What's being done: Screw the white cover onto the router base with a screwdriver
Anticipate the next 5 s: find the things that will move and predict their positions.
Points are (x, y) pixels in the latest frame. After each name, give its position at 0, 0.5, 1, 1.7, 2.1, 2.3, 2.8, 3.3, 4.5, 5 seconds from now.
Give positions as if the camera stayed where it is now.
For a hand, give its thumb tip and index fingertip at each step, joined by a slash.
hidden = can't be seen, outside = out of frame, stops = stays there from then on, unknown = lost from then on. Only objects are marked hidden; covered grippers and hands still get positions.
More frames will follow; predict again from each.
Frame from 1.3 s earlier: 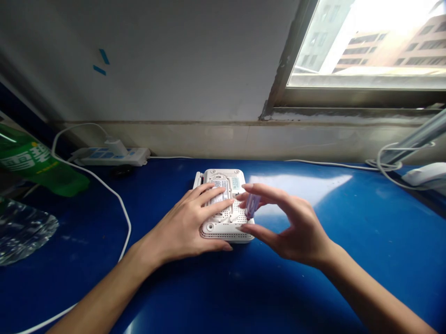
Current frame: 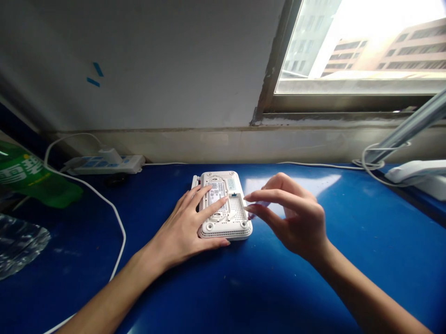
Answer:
right hand: (248, 205)/(244, 195) (247, 207)/(244, 197) (248, 202)/(244, 192) (255, 200)/(240, 187) (255, 202)/(238, 185) (248, 206)/(242, 197) stops

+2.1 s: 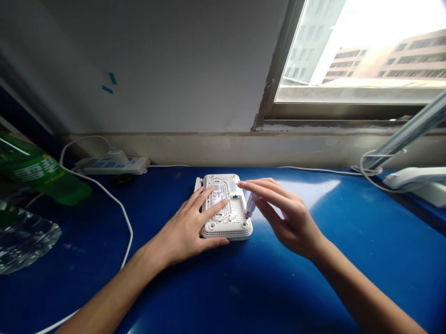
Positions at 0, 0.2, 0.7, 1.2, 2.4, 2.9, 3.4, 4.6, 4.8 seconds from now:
right hand: (255, 202)/(240, 186) (249, 206)/(243, 197) (246, 209)/(240, 199) (247, 207)/(241, 196) (251, 207)/(241, 195) (249, 209)/(241, 198) (247, 211)/(240, 199) (244, 216)/(238, 198) (250, 217)/(236, 196)

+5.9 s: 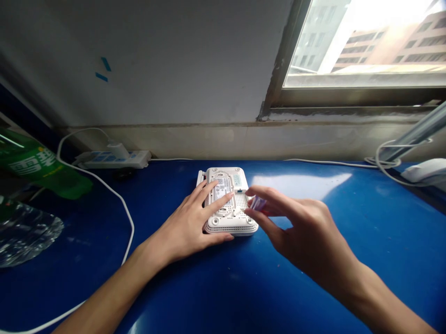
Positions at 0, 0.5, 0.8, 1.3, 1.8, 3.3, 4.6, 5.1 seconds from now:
white router: (228, 200) (228, 201) (228, 201) (228, 201) (228, 202) (223, 201) (218, 196) (242, 179)
clear-handled screwdriver: (256, 206) (256, 213) (256, 213) (253, 207) (254, 212) (292, 177) (297, 182) (300, 185)
right hand: (251, 209)/(245, 197) (254, 217)/(243, 208) (255, 215)/(245, 211) (248, 209)/(241, 193) (254, 215)/(240, 204) (281, 175)/(286, 158) (284, 183)/(299, 175) (285, 188)/(284, 187)

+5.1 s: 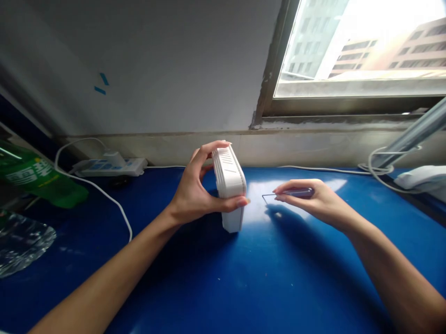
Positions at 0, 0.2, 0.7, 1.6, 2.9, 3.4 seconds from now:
white router: (230, 188) (216, 186) (221, 204) (226, 206) (226, 201) (226, 201)
clear-handled screwdriver: (291, 193) (289, 192) (283, 190) (268, 202) (271, 202) (273, 208)
left hand: (248, 203)/(231, 146) (224, 206)/(204, 147) (197, 229)/(196, 173) (218, 233)/(221, 195) (189, 194)/(184, 209) (189, 199)/(192, 204)
right hand: (276, 197)/(275, 195) (274, 194)/(273, 192) (273, 191)/(270, 188) (267, 206)/(261, 202) (264, 198)/(261, 198) (266, 197)/(262, 198)

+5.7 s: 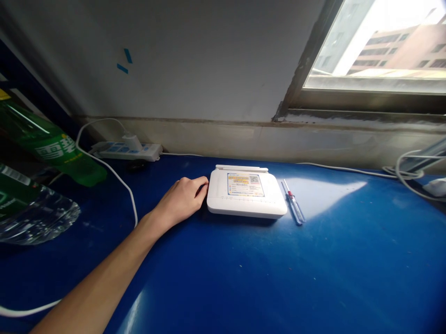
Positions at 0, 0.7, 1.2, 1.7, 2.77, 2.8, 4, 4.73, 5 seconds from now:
white router: (246, 192) (246, 192) (246, 192) (247, 192) (245, 176) (241, 176) (237, 201) stops
clear-handled screwdriver: (293, 203) (293, 203) (293, 203) (291, 195) (297, 200) (297, 200) (292, 174) (271, 173) (271, 175)
left hand: (207, 187)/(210, 193) (206, 184)/(208, 191) (206, 184)/(209, 190) (238, 202)/(240, 181) (261, 195)/(228, 128) (256, 198)/(224, 132) (220, 226)/(220, 171) (218, 176)/(219, 171) (223, 166)/(223, 172)

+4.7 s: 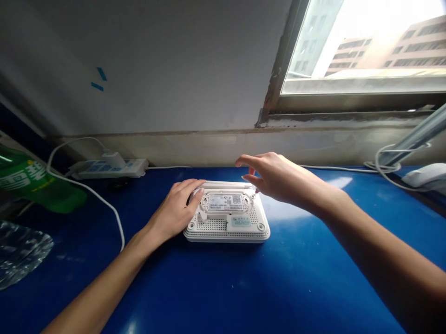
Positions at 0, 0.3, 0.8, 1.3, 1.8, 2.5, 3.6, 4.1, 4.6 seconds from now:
white router: (226, 212) (227, 212) (227, 214) (228, 216) (228, 216) (228, 219) stops
clear-handled screwdriver: (257, 181) (257, 183) (258, 183) (260, 185) (260, 184) (260, 189) stops
left hand: (204, 188)/(206, 182) (210, 176)/(211, 182) (212, 181)/(208, 182) (226, 206)/(223, 186) (230, 217)/(222, 192) (231, 221)/(222, 193) (225, 213)/(224, 196) stops
right hand: (244, 176)/(236, 167) (249, 181)/(241, 179) (258, 183)/(232, 166) (254, 179)/(231, 161) (247, 181)/(232, 167) (253, 183)/(230, 162) (255, 187)/(231, 175) (257, 190)/(232, 175) (253, 193)/(233, 180)

